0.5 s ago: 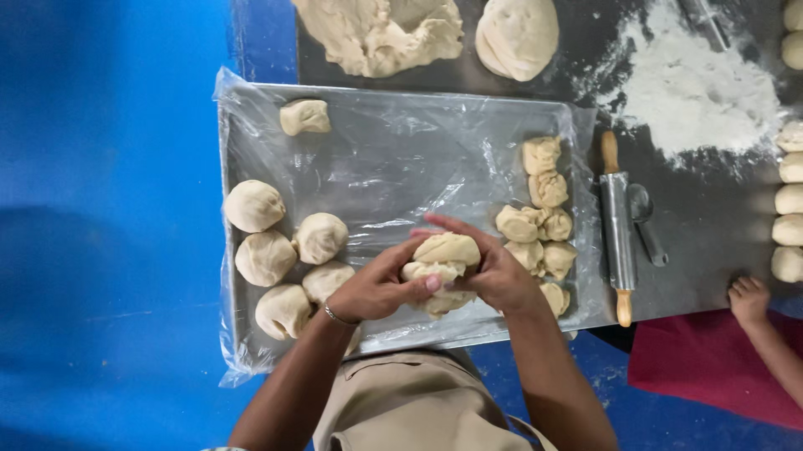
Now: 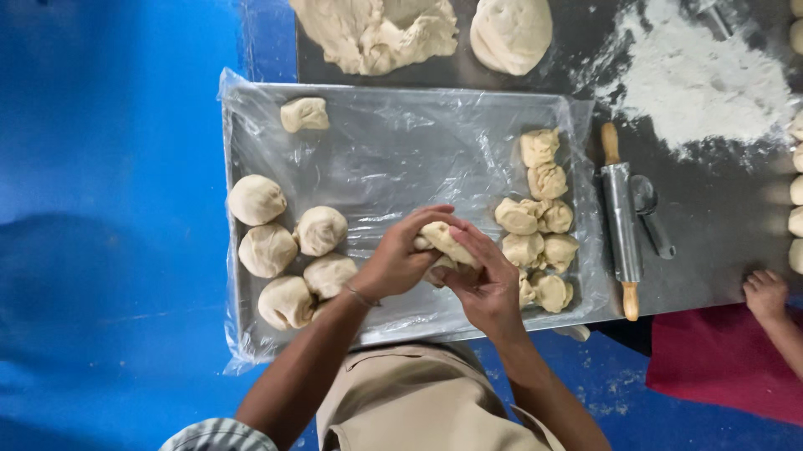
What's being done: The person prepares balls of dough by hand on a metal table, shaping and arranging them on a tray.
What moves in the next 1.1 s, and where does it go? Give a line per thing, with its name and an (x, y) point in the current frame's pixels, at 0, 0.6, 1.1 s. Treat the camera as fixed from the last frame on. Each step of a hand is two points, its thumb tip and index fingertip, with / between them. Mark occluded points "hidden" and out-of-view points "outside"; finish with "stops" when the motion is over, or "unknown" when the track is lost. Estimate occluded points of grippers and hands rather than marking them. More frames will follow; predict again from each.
lump of dough: (447, 251) (444, 245) (442, 275)
left hand: (441, 252)/(458, 217) (438, 242)/(451, 212) (450, 296)/(455, 257)
right hand: (440, 276)/(452, 231) (449, 271)/(450, 217) (466, 279)/(468, 252)

